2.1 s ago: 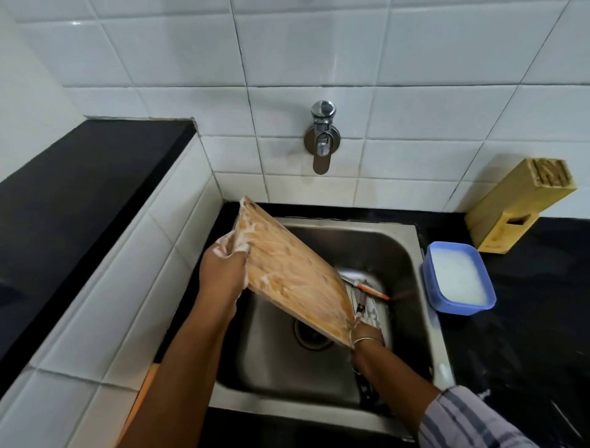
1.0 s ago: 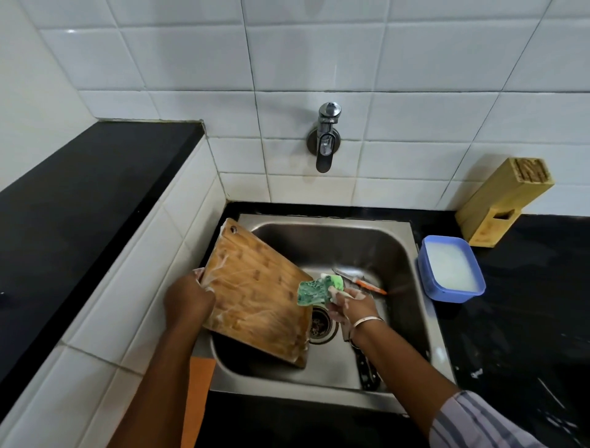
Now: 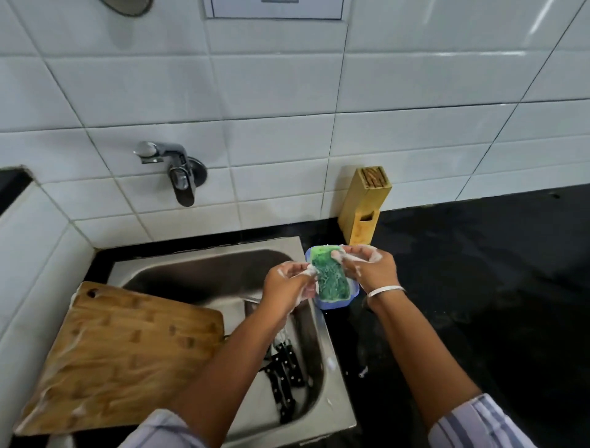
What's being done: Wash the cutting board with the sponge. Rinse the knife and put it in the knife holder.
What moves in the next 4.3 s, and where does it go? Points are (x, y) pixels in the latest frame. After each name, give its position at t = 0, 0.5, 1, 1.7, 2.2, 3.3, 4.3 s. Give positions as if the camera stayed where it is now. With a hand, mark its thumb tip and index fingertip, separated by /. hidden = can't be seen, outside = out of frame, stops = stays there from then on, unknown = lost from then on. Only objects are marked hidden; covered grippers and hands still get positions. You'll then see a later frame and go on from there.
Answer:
green sponge: (329, 274) (329, 273) (328, 276) (214, 283) (125, 254) (92, 259) (92, 259)
blue dish soap tub: (332, 278) (332, 278) (331, 277) (219, 285) (128, 258) (93, 263) (93, 263)
chrome tap handle: (183, 188) (183, 188) (183, 188) (183, 188) (183, 188) (183, 188) (171, 189)
left hand: (314, 273)/(314, 273) (320, 265)/(315, 269) (313, 274)/(306, 291) (176, 284)/(181, 295) (113, 303)/(104, 282) (122, 311)/(106, 294) (198, 333)/(192, 319)
right hand: (333, 255)/(340, 253) (339, 252)/(342, 252) (350, 275)/(354, 278) (240, 281)/(243, 283) (152, 255)/(153, 257) (125, 258)/(126, 256) (190, 194)/(180, 196)

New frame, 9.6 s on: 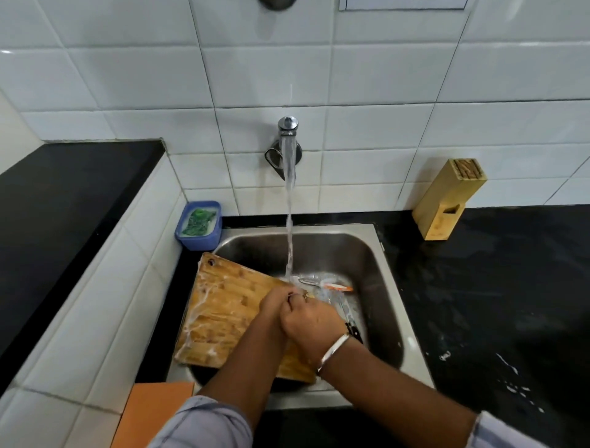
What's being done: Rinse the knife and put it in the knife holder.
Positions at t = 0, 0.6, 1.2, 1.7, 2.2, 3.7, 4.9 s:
large black-handled chef's knife: hidden (304, 321) (326, 326) (296, 305) (309, 332) (306, 307) outside
wooden knife block: (447, 199) (447, 199) (447, 199) (447, 199) (447, 199) (447, 199) (461, 197)

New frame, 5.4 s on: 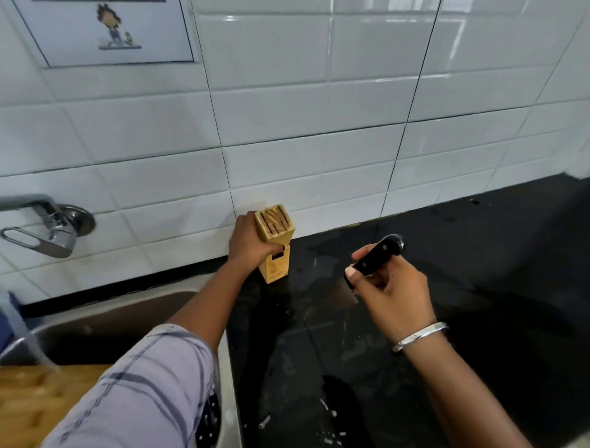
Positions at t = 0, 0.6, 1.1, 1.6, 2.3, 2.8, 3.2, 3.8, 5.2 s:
large black-handled chef's knife: (355, 275) (372, 213) (380, 213) (369, 203) (317, 164) (313, 176) (311, 244) (302, 255) (302, 255)
wooden knife block: (274, 242) (311, 297) (312, 297) (312, 296) (312, 293) (315, 292) (313, 296) (312, 288) (312, 288)
left hand: (285, 250)/(266, 222) (325, 298)/(311, 259) (326, 297)/(310, 258) (327, 297)/(310, 259) (326, 300)/(311, 261) (325, 299)/(310, 261) (324, 301)/(310, 261) (171, 416)/(168, 420) (120, 442)/(131, 437)
right hand: (350, 271)/(354, 258) (373, 184)/(395, 168) (380, 179)/(407, 163) (365, 168)/(389, 149) (296, 122)/(310, 99) (299, 140)/(305, 118) (295, 247)/(305, 232) (161, 397)/(166, 381) (180, 430)/(188, 425)

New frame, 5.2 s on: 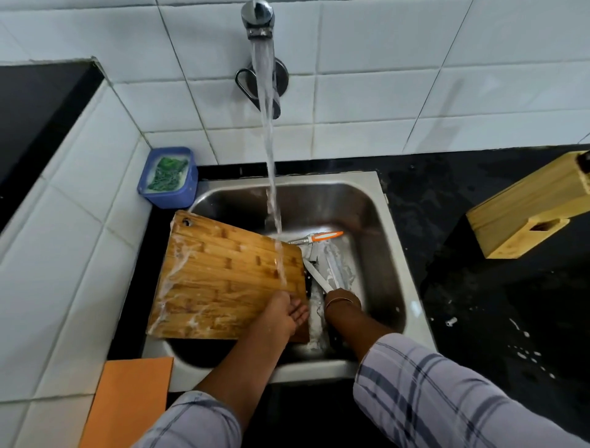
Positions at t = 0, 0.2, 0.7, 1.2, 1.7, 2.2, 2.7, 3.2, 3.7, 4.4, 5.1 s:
black-handled santoku knife: (325, 286) (328, 286) (284, 271) (273, 244) (294, 271) (290, 280) (284, 264) (271, 255) (293, 274) (277, 263) (277, 254)
left hand: (293, 298)/(299, 297) (291, 298)/(298, 296) (282, 264)/(296, 274) (270, 239)/(282, 243) (301, 262)/(298, 275) (295, 259)/(296, 271) (277, 267)/(285, 274) (274, 239)/(286, 243) (294, 264)/(289, 278) (279, 255)/(286, 270) (270, 228)/(288, 245)
right hand: (334, 303)/(334, 301) (323, 320)/(332, 312) (284, 259)/(275, 265) (273, 230)/(266, 237) (279, 281)/(273, 286) (277, 312)/(273, 313) (278, 258)/(275, 264) (270, 238)/(268, 239) (289, 291)/(281, 287) (276, 262)/(271, 259) (276, 257)/(271, 253)

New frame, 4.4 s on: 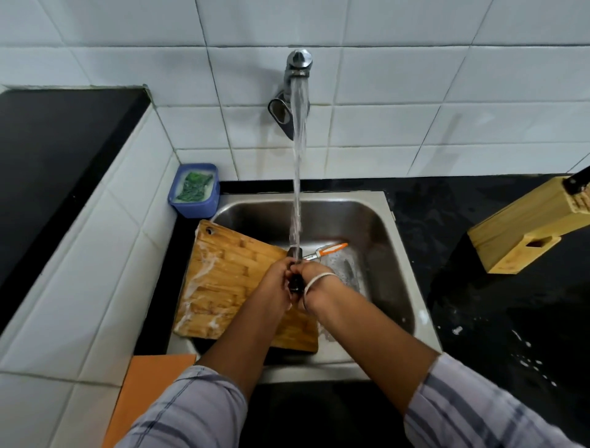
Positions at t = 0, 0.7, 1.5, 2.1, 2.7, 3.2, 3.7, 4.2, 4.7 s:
black-handled santoku knife: (296, 269) (295, 261) (378, 283) (501, 234) outside outside outside outside outside
wooden knife block: (528, 225) (528, 225) (528, 225) (528, 225) (528, 225) (536, 228) (539, 228) (535, 230) (554, 218)
left hand: (296, 263)/(305, 274) (290, 237)/(307, 253) (349, 273)/(349, 277) (437, 231)/(441, 238) (544, 238)/(501, 204) (582, 226)/(561, 175) outside/(561, 174) (580, 220)/(557, 176) (435, 251)/(433, 241)
right hand: (294, 268)/(291, 265) (295, 264)/(291, 260) (400, 300)/(398, 291) (495, 238)/(510, 225) outside outside outside outside (570, 213)/outside

